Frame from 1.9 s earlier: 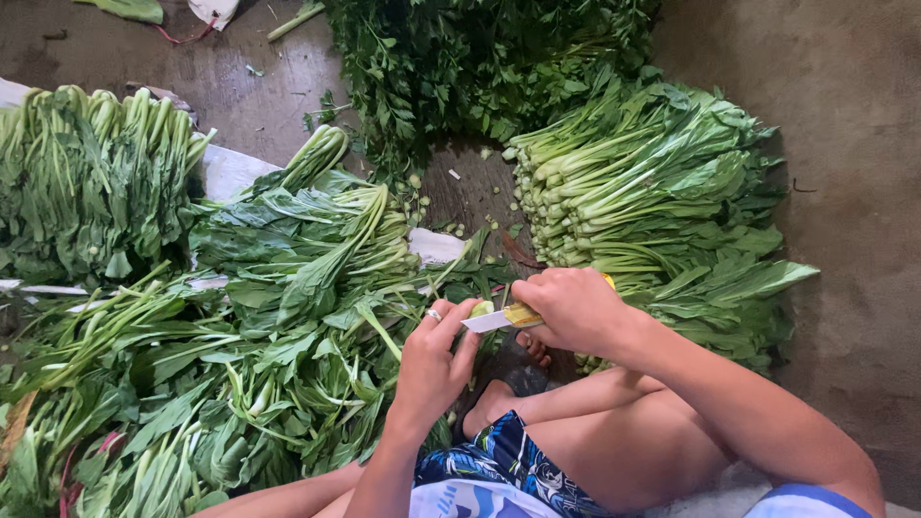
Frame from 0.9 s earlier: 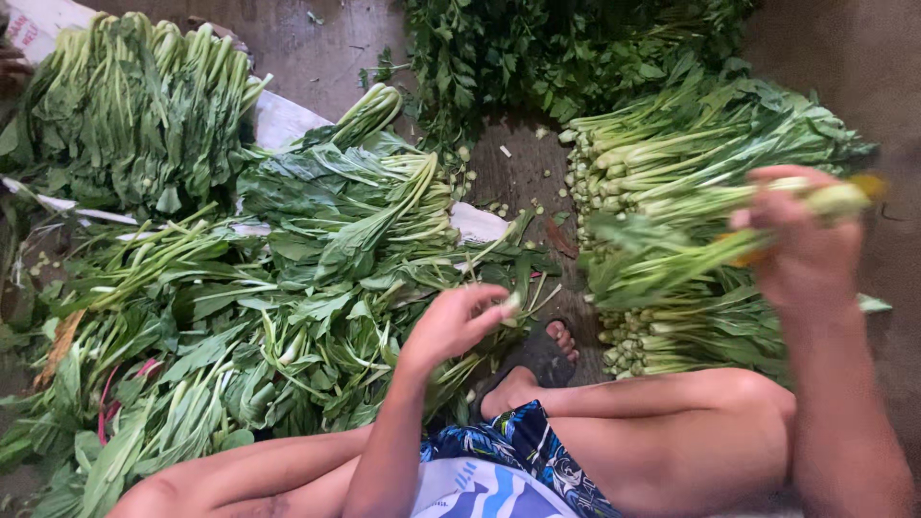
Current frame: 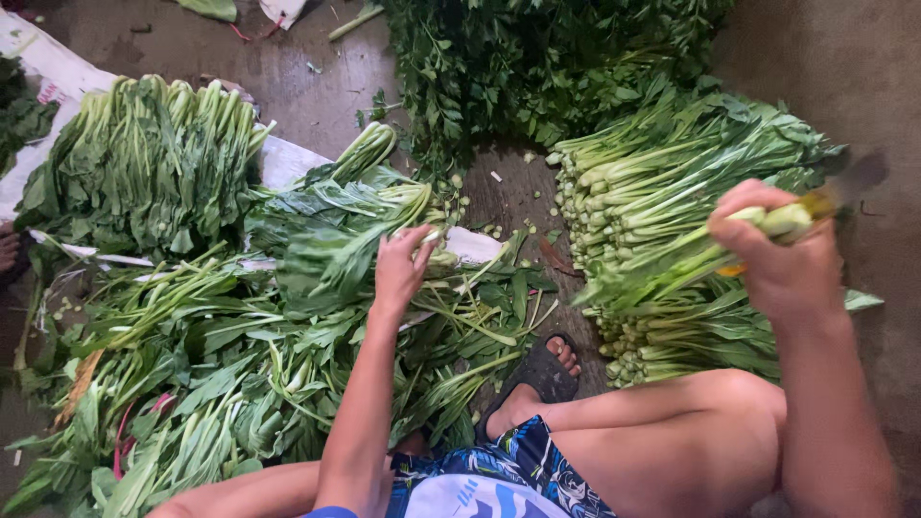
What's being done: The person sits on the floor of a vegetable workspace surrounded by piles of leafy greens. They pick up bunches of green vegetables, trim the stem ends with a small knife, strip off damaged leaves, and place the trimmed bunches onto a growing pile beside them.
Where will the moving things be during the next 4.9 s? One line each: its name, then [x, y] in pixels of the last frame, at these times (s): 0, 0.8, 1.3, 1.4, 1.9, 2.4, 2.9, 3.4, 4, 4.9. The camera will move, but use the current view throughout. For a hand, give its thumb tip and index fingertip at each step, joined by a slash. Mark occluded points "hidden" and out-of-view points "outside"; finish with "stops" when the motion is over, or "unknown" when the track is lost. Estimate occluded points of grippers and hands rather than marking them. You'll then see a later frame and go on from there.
small yellow-handled knife: [820, 203] [558, 321] [551, 325] [551, 325] [585, 280] [605, 267] [793, 248] outside [648, 268] [568, 298]
bunch of long-stemmed leafy greens: [684, 260] [570, 336] [565, 336] [566, 337] [577, 328] [573, 306] [725, 219] [769, 246] [633, 286] [579, 317]
pale-stemmed leafy green stalk: [360, 256] [505, 317] [513, 319] [513, 318] [514, 293] [535, 317] hidden hidden hidden hidden
pale-stemmed leafy green stalk: hidden hidden hidden hidden [472, 245] [472, 245] [472, 245] [466, 243] [498, 267] [534, 308]
left hand: [434, 242]/[430, 226] [531, 322]/[526, 306] [532, 326]/[531, 311] [532, 326]/[531, 311] [511, 288]/[516, 288] [493, 273]/[502, 280] [499, 329]/[480, 339] [480, 232]/[451, 223] [499, 270]/[500, 255] [528, 311]/[532, 294]
right hand: [716, 227]/[725, 231] [559, 346]/[563, 314] [553, 343]/[557, 315] [553, 342]/[559, 316] [550, 320]/[563, 303] [565, 303]/[566, 283] [855, 191]/[853, 190] [833, 216]/[859, 228] [609, 276]/[631, 262] [576, 313]/[584, 291]

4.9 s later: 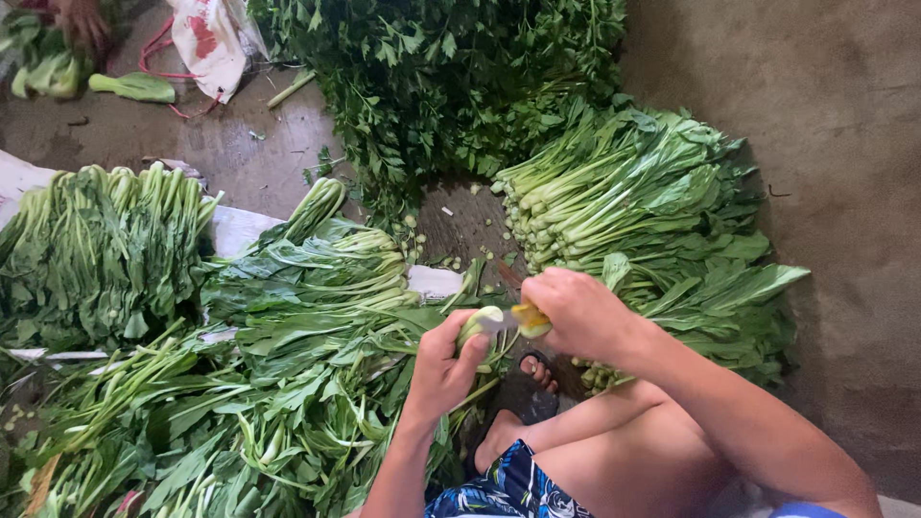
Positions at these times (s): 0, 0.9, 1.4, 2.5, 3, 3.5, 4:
small yellow-handled knife: [522, 315] [548, 278] [538, 287] [716, 215] outside [702, 294] [648, 311]
bunch of long-stemmed leafy greens: [535, 331] [522, 339] [510, 339] [582, 305] [730, 261] [678, 287] [643, 280]
pale-stemmed leafy green stalk: [478, 331] [479, 315] [473, 311] hidden hidden hidden hidden
left hand: [485, 334]/[487, 317] [477, 328]/[488, 289] [467, 319]/[470, 277] [317, 347]/[352, 324] [248, 342]/[293, 337] [481, 340]/[481, 344] [414, 279]/[411, 274]
right hand: [532, 328]/[535, 306] [502, 329]/[491, 295] [494, 331]/[486, 301] [638, 242]/[626, 218] outside [655, 301]/[642, 286] [623, 324]/[645, 282]

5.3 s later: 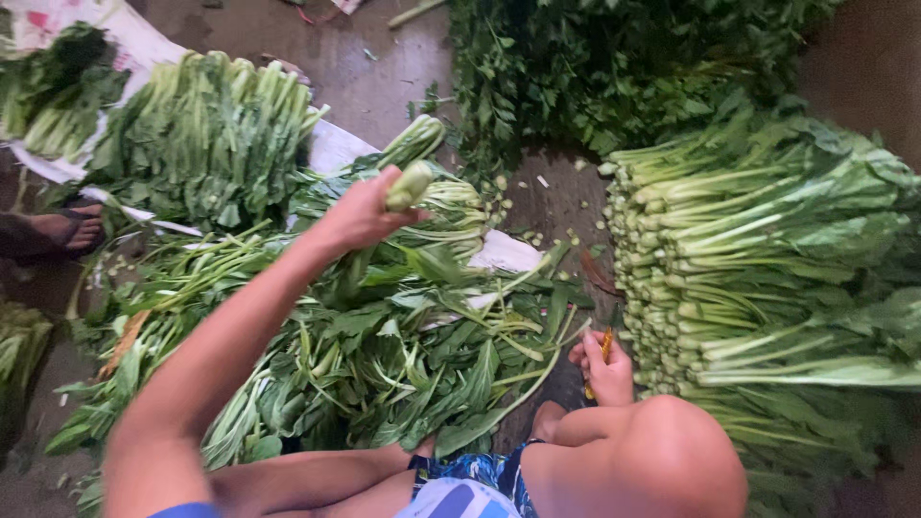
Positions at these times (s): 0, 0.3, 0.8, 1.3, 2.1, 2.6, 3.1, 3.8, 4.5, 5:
small yellow-handled knife: [604, 350] [609, 316] [551, 257] [482, 275] [520, 260] [705, 193] [514, 279] [511, 286] [551, 259] [524, 263]
bunch of long-stemmed leafy greens: [377, 223] [355, 276] [419, 315] [421, 321] [444, 316] [437, 315] [456, 315] [463, 318] [465, 313] [468, 326]
left hand: [422, 218]/[404, 193] [405, 260]/[400, 222] [447, 296]/[451, 281] [449, 294]/[459, 275] [472, 287]/[475, 270] [463, 280]/[463, 265] [481, 299]/[475, 263] [487, 304]/[485, 274] [475, 296]/[478, 269] [458, 280]/[474, 268]
right hand: [589, 338]/[581, 339] [595, 309]/[582, 311] [554, 281]/[546, 266] [484, 283]/[500, 262] [494, 303]/[497, 273] [646, 193]/[651, 216] [510, 293]/[513, 277] [512, 299]/[519, 283] [517, 281]/[532, 276] [485, 302]/[485, 285]

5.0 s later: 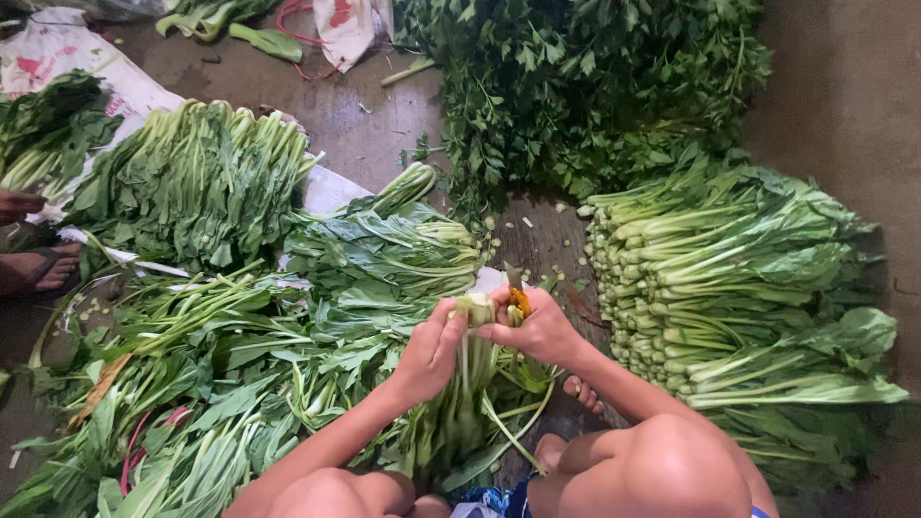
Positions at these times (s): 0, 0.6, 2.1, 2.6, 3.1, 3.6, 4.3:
small yellow-handled knife: [518, 298] [581, 276] [519, 312] [526, 305] [588, 315] [707, 292] [711, 303]
bunch of long-stemmed leafy greens: [468, 360] [537, 342] [519, 343] [510, 349] [516, 368] [602, 361] [607, 361]
left hand: [457, 315]/[470, 304] [441, 303]/[437, 298] [471, 342]/[477, 327] [488, 329]/[486, 308] [435, 298]/[450, 296] [338, 277]/[333, 266] [459, 267]/[464, 255]
right hand: [483, 336]/[482, 320] [541, 305]/[546, 289] [509, 332]/[513, 310] [492, 344]/[487, 325] [552, 366]/[537, 345] [691, 328]/[672, 308] [685, 338]/[669, 320]

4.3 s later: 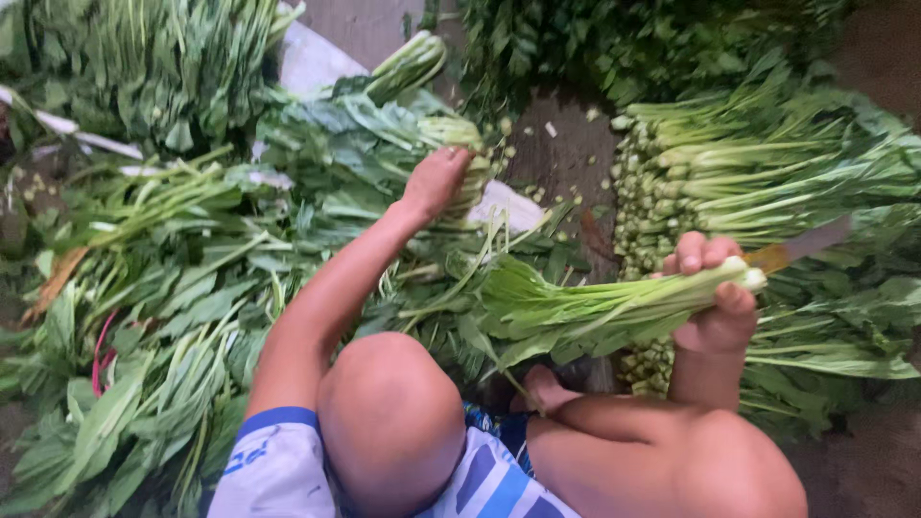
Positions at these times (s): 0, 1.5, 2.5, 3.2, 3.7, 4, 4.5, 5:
small yellow-handled knife: [770, 258] [636, 254] [669, 250] [606, 266] [606, 269] [555, 260] [523, 264] [569, 254]
bunch of long-stemmed leafy greens: [626, 305] [580, 282] [602, 276] [572, 280] [574, 279] [548, 282] [525, 288] [545, 276]
small bunch of leafy greens: [424, 155] [443, 260] [437, 284] [438, 300] [447, 290] [475, 285] [483, 296] [488, 288]
left hand: [464, 173]/[472, 159] [467, 341]/[495, 266] [443, 285]/[443, 263] [431, 272]/[436, 255] [444, 247]/[454, 230] [481, 260]/[487, 247] [489, 268]/[498, 255] [489, 265]/[494, 252]
right hand: [726, 293]/[710, 269] [584, 261]/[594, 247] [610, 249]/[623, 235] [561, 272]/[566, 255] [559, 272]/[567, 253] [531, 270]/[539, 249] [512, 282]/[517, 255] [531, 271]/[539, 252]

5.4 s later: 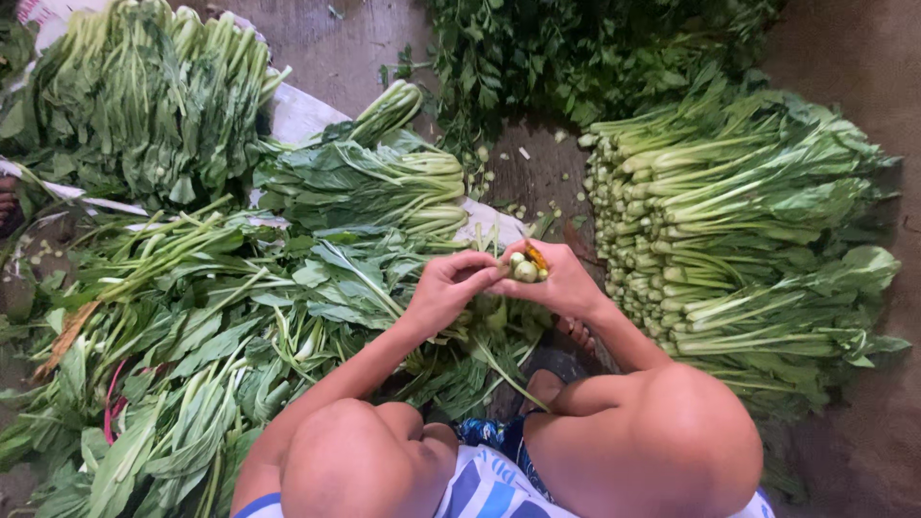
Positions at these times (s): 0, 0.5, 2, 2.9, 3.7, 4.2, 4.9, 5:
small yellow-handled knife: [535, 256] [619, 238] [537, 262] [572, 248] [633, 240] [572, 260] [524, 268] [523, 269]
bunch of long-stemmed leafy greens: [518, 292] [572, 278] [535, 286] [543, 290] [565, 278] [541, 286] [520, 289] [520, 291]
left hand: [490, 273]/[498, 266] [413, 237]/[405, 215] [494, 257]/[512, 253] [497, 260]/[508, 252] [437, 261]/[444, 238] [475, 269]/[469, 250] [496, 265]/[497, 248] [497, 265]/[498, 248]
right hand: [502, 290]/[508, 265] [566, 249]/[578, 241] [516, 275]/[524, 255] [527, 277]/[530, 260] [574, 251]/[589, 236] [533, 269]/[544, 256] [504, 282]/[509, 261] [504, 283]/[509, 262]

